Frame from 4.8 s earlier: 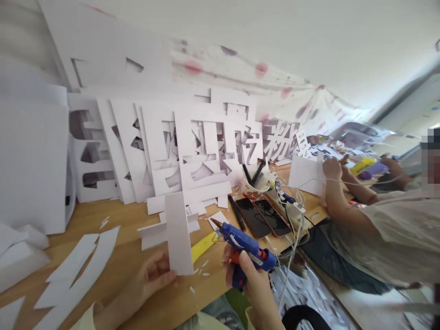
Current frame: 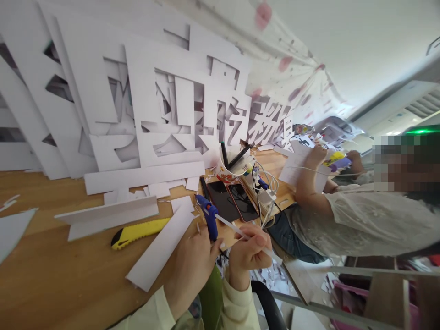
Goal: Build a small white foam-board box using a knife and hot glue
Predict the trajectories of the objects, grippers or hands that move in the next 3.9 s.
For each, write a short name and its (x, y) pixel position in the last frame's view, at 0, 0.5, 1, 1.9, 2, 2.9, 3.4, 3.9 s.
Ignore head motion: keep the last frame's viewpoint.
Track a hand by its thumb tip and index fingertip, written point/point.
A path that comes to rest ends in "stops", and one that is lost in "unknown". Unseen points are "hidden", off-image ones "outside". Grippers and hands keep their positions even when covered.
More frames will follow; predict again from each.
blue hot glue gun: (208, 213) (207, 209) (207, 209) (210, 211) (209, 212) (209, 210) (204, 209) (233, 261)
white foam-board strip: (161, 247) (161, 247) (161, 247) (161, 247) (161, 247) (161, 247) (161, 247) (160, 260)
translucent glue stick: (247, 238) (245, 233) (227, 224) (237, 233) (235, 232) (234, 237) (242, 239) (267, 302)
left hand: (213, 239)/(208, 237) (212, 232)/(205, 233) (210, 232)/(205, 236) (212, 242)/(210, 244) (212, 241)/(210, 242) (212, 248)/(217, 249) (191, 246)/(199, 244) (154, 259)/(157, 253)
right hand: (262, 237)/(239, 235) (255, 230)/(237, 230) (241, 233)/(226, 231) (224, 214)/(218, 219) (223, 215)/(218, 219) (226, 220)/(221, 207) (200, 215)/(205, 220) (222, 246)/(213, 252)

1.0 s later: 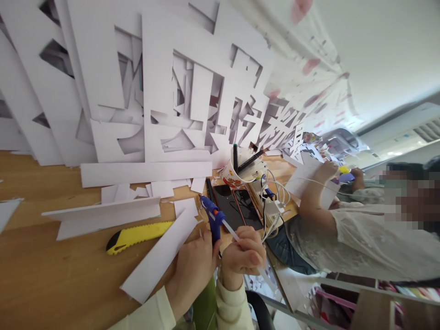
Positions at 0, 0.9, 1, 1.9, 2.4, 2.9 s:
blue hot glue gun: (213, 215) (216, 218) (215, 219) (216, 217) (212, 217) (251, 294)
white foam-board strip: (159, 256) (159, 256) (159, 256) (159, 256) (159, 256) (160, 268)
translucent glue stick: (241, 242) (250, 254) (249, 253) (245, 255) (248, 254) outside
left hand: (213, 240)/(207, 242) (214, 250)/(212, 252) (214, 250)/(212, 251) (214, 257)/(218, 258) (193, 255)/(202, 253) (153, 269)/(156, 259)
right hand: (258, 258)/(237, 249) (235, 229)/(227, 231) (235, 228)/(226, 231) (235, 233)/(229, 215) (205, 222)/(209, 226) (235, 269)/(220, 270)

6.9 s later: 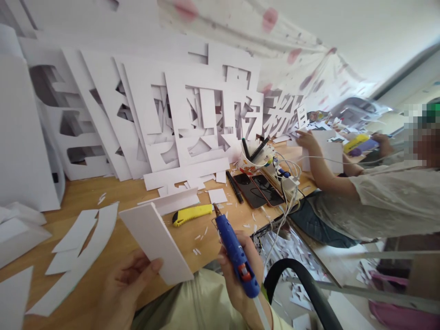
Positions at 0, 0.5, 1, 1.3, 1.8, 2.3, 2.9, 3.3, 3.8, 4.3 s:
blue hot glue gun: (236, 254) (230, 235) (228, 239) (227, 244) (230, 244) (229, 252) (228, 251) (227, 256) (225, 256) (227, 261)
white foam-board strip: (157, 244) (171, 249) (172, 246) (168, 246) (171, 245) (163, 242) (161, 244) (151, 241) (151, 244) (140, 241)
translucent glue stick: (263, 315) (292, 251) (291, 253) (287, 254) (291, 255) (289, 257) (288, 258) (286, 260) (284, 261) (287, 265)
left hand: (162, 257)/(157, 250) (175, 258)/(173, 254) (176, 256)/(174, 251) (173, 257)/(170, 252) (178, 257)/(173, 250) (165, 258)/(163, 249) (163, 259)/(162, 251) (157, 254)/(157, 247) (156, 256)/(154, 251) (148, 253)/(146, 244)
right hand: (217, 251)/(220, 243) (235, 239)/(212, 248) (229, 243)/(214, 250) (230, 252)/(214, 233) (235, 247)/(215, 246) (229, 259)/(219, 243) (231, 257)/(218, 242) (227, 266)/(219, 245) (229, 263)/(217, 242) (227, 272)/(220, 251)

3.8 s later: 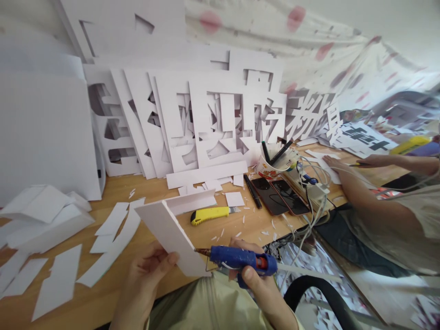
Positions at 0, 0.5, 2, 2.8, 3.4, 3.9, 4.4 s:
blue hot glue gun: (242, 260) (244, 265) (243, 264) (261, 201) stops
white foam-board strip: (172, 238) (163, 234) (150, 226) (137, 226) (128, 211) (119, 194) (185, 189)
translucent glue stick: (309, 273) (313, 279) (310, 277) (296, 218) (292, 217) stops
yellow utility knife: (210, 214) (210, 214) (210, 214) (210, 214) (210, 214) (210, 214) (204, 227)
left hand: (177, 250)/(174, 245) (170, 246)/(168, 238) (159, 238)/(152, 233) (148, 235)/(141, 231) unknown
right hand: (246, 267)/(234, 246) (244, 276)/(236, 255) (244, 276)/(232, 253) (253, 199)/(256, 208) unknown

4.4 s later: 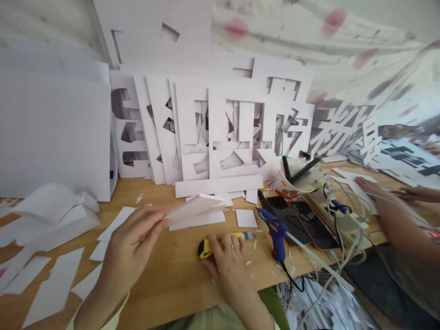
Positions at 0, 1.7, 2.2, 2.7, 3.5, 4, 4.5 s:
white foam-board strip: (192, 207) hidden (200, 236) (198, 224) stops
yellow utility knife: (208, 247) (217, 264) stops

